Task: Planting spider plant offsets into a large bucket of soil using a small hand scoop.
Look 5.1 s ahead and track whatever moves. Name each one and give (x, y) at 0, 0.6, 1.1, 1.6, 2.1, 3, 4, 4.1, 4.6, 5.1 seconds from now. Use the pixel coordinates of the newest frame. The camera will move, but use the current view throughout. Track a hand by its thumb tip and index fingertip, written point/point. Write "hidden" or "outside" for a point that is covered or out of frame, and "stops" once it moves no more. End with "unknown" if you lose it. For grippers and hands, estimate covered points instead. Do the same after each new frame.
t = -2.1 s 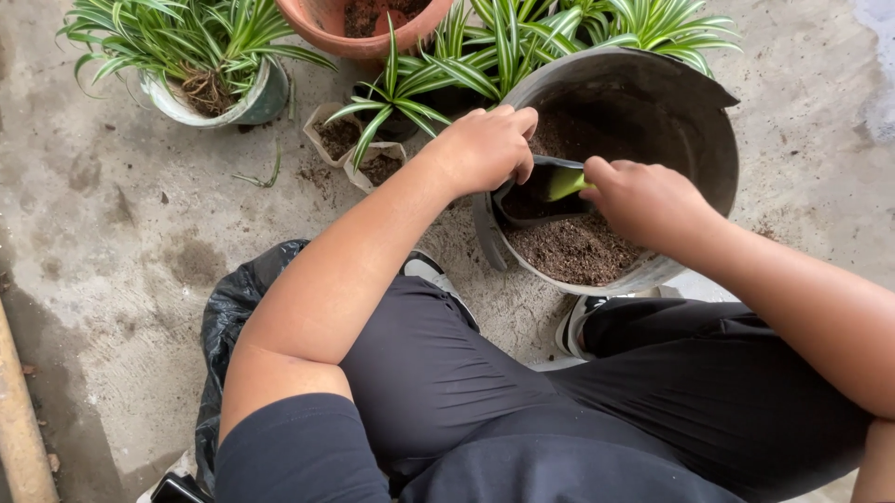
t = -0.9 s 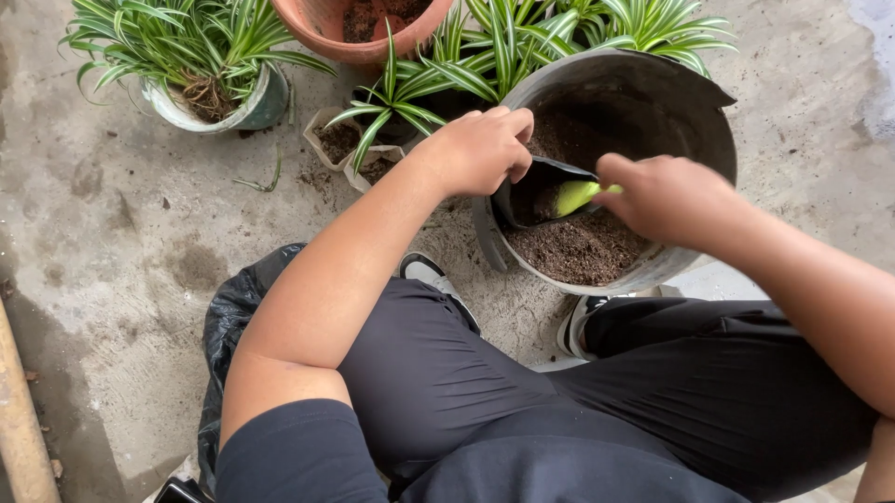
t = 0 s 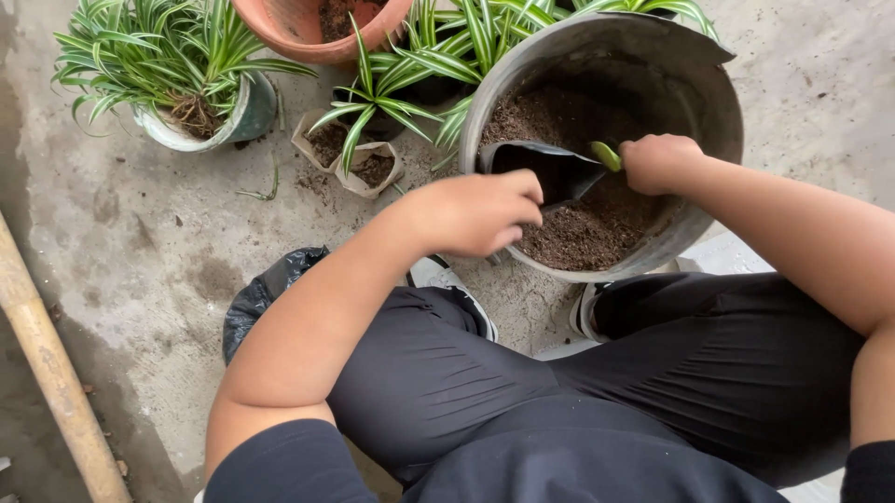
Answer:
lime green hand scoop: (607, 155) (607, 142) (602, 137) (601, 128) (651, 130) (627, 148) (565, 199) (565, 201) (558, 216) (570, 198)
left hand: (517, 233)/(534, 225) (485, 161)/(497, 165) (483, 141)/(490, 154) (465, 137)/(504, 110) (438, 142)/(464, 149) (457, 166)/(486, 153) (502, 246)/(500, 245) (500, 262)/(499, 250) (527, 306)/(527, 269) (538, 303)/(536, 264)
right hand: (637, 170)/(635, 158) (632, 152)/(638, 145) (613, 154)/(630, 149) (640, 137)/(634, 140) (692, 137)/(695, 142) (676, 152)/(684, 161) (636, 209)/(617, 198) (638, 209)/(615, 194) (610, 217)/(597, 204) (613, 197)/(612, 191)

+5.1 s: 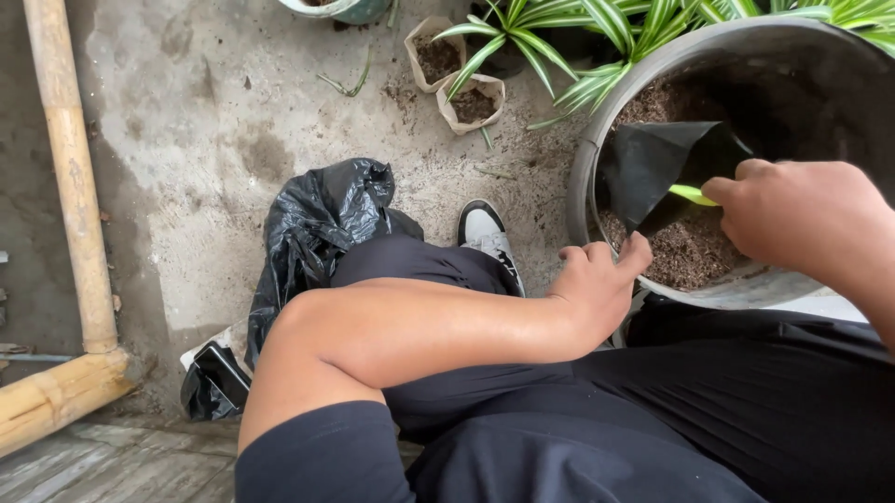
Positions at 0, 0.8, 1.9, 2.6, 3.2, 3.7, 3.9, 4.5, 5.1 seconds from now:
lime green hand scoop: (692, 194) (820, 176) (693, 210) (710, 202) (719, 190) (713, 192) (716, 189) (711, 188) (719, 182)
white and teal pot of spider plants: (333, 8) (333, 8) (333, 8) (333, 8) (333, 8) (333, 8) outside (343, 40) (329, 43)
spider plant offset with bare roots: hidden hidden hidden hidden hidden hidden hidden (334, 41) outside
left hand: (603, 290)/(616, 251) (618, 306)/(607, 302) (602, 288)/(564, 291) (496, 219)/(519, 232) (453, 157)/(459, 167) (310, 41)/(309, 37) (309, 38)/(307, 38) (362, 97)/(347, 102) (325, 21)/(314, 4)
right hand: (745, 209)/(746, 203) outside (726, 239)/(718, 215) (748, 238)/(735, 212) (749, 222)/(743, 189) (755, 232)/(747, 215) (737, 224)/(745, 208) (735, 220)/(738, 204) (750, 212)/(748, 202)

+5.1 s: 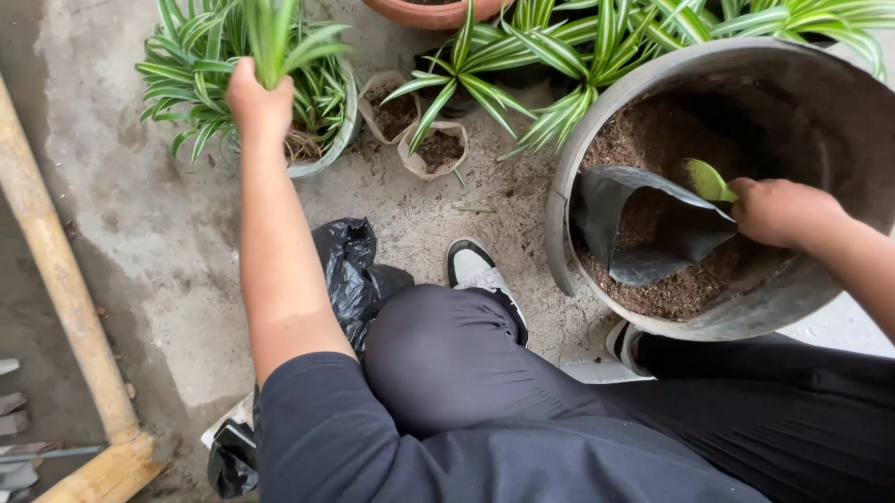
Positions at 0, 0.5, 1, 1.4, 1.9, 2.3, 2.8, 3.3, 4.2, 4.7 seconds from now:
lime green hand scoop: (708, 180) (718, 175) (723, 143) (695, 126) (686, 133) (707, 142) (801, 181) (700, 245) (638, 215) (631, 216)
spider plant offset with bare roots: (268, 59) outside (616, 118) (598, 133) (588, 106) (602, 113) (619, 124) (620, 120) (630, 152) (633, 152)
left hand: (283, 85)/(270, 71) outside (597, 144)/(608, 144) (594, 154)/(588, 158) (583, 139)/(577, 146) (610, 142)/(583, 166) (628, 158)/(589, 172) (634, 155)/(596, 169) (613, 169)/(610, 168) (611, 174)/(615, 162)
right hand: (743, 210)/(741, 196) (749, 198)/(743, 188) (744, 179)/(748, 180) (712, 155)/(717, 155) (707, 156)/(707, 152) (739, 161)/(731, 159) (860, 217)/(839, 219) (760, 266)/(748, 257) (669, 242)/(675, 227) (663, 234)/(677, 231)

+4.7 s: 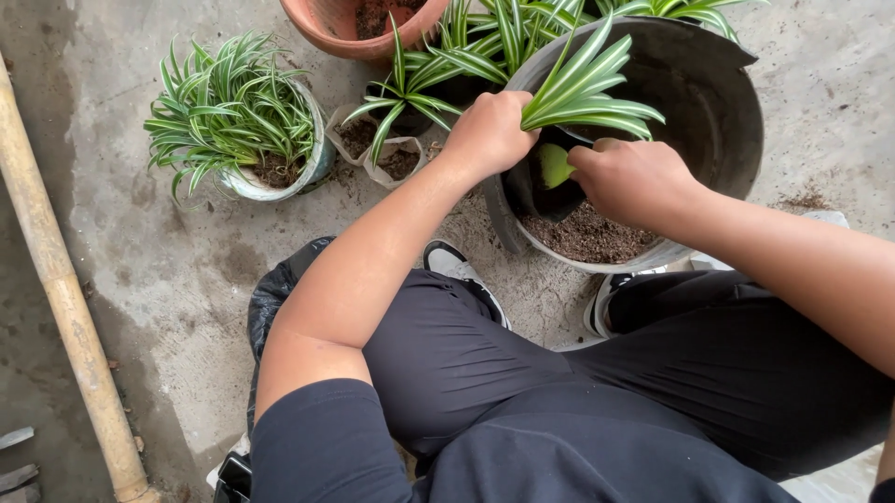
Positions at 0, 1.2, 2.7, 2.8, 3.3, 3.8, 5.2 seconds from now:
lime green hand scoop: (555, 166) (562, 157) (687, 108) (674, 112) (628, 108) (609, 116) (667, 118)
spider plant offset with bare roots: (540, 112) (540, 109) (526, 100) (526, 105) (535, 111) (540, 110) (523, 83)
left hand: (527, 132)/(530, 125) (524, 131)/(530, 125) (524, 127)/(522, 122) (524, 131)/(523, 126) (532, 123)/(530, 135) (538, 125)/(533, 137) (526, 110)/(517, 122)
right hand: (584, 175)/(596, 171) (600, 164)/(600, 156) (736, 94)/(758, 106) (691, 113)/(736, 145) (657, 120)/(655, 109) (625, 134)/(630, 137) (713, 123)/(708, 127)

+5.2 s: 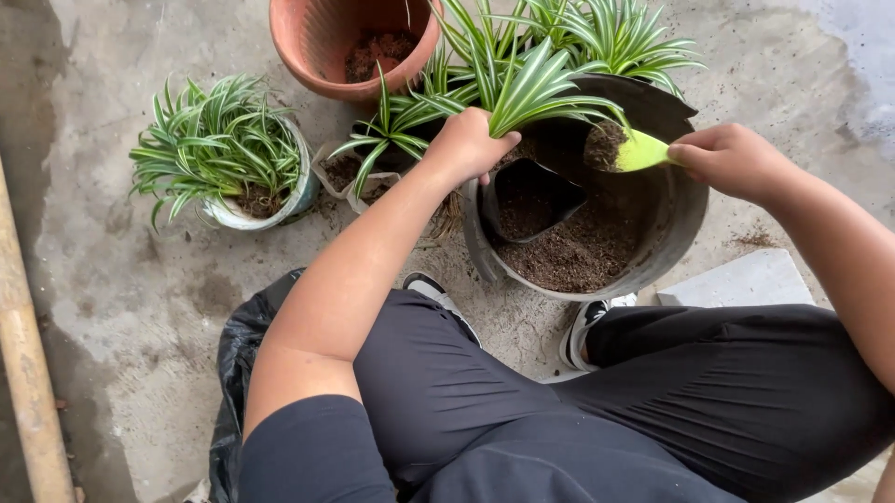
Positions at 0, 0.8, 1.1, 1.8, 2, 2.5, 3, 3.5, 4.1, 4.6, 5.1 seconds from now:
lime green hand scoop: (633, 151) (569, 195) (556, 188) (552, 196) (554, 195) (565, 195) (659, 182) (657, 197) (654, 212) (647, 217) (644, 220)
spider plant offset with bare roots: (506, 117) (521, 134) (523, 137) (519, 134) (517, 135) (510, 120) (495, 100) (520, 109) (532, 88) (542, 96) (555, 144)
left hand: (510, 141)/(502, 152) (513, 167)/(506, 159) (513, 163)/(511, 157) (509, 159)/(509, 154) (508, 154)/(507, 145) (512, 141)/(503, 125) (541, 97)/(550, 116) (551, 106)/(561, 125) (563, 75)/(566, 101) (576, 93)/(573, 113) (580, 166)/(563, 143)
right hand: (673, 154)/(670, 159) (601, 211)/(592, 188) (602, 202)/(577, 186) (579, 200)/(576, 188) (574, 202)/(578, 195) (598, 192)/(604, 194) (710, 166)/(703, 179) (692, 177)/(688, 183) (678, 193)/(682, 205) (664, 202)/(672, 204) (659, 209)/(672, 212)

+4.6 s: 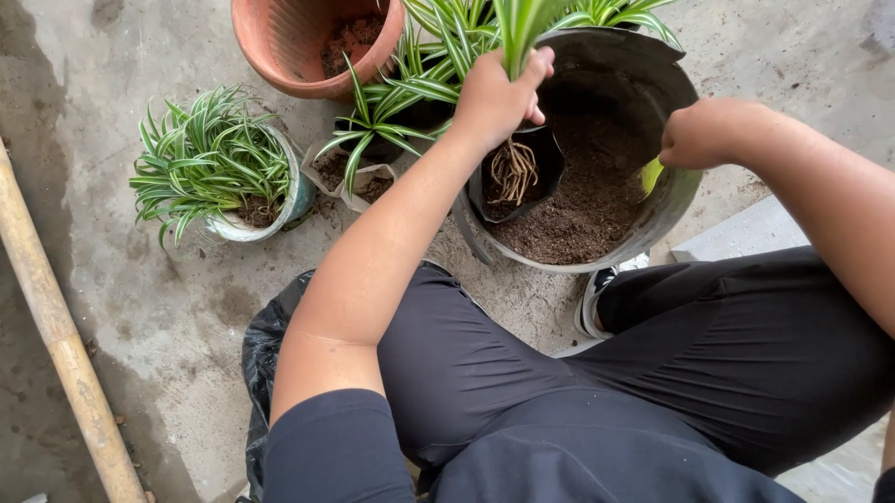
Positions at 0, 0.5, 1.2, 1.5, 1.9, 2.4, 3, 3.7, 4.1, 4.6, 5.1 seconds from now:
lime green hand scoop: (652, 175) (649, 178) (598, 119) (592, 117) (586, 123) (590, 159) (603, 142) (611, 140) (558, 178) (546, 178) (558, 165)
spider plant offset with bare roots: (513, 63) (534, 113) (520, 134) (510, 139) (506, 130) (498, 132) (485, 119) (479, 116) (487, 120) stops
left hand: (548, 54)/(550, 76) (562, 134)/(544, 110) (539, 147)/(535, 143) (536, 147)/(525, 166) (528, 140)/(512, 164) (518, 137)/(513, 142) (502, 128)/(510, 142) (490, 128)/(490, 135) (491, 133)/(490, 139) (500, 134)/(498, 142) (499, 138)/(492, 144)
right hand: (668, 157)/(679, 157) (664, 165)/(679, 165) (628, 128)/(631, 123) (620, 126)/(627, 135) (612, 129)/(619, 127) (611, 160)/(618, 159) (637, 138)/(634, 139) (653, 142)/(654, 136) (591, 183)/(596, 178) (563, 181)/(578, 169) (591, 151)/(628, 182)

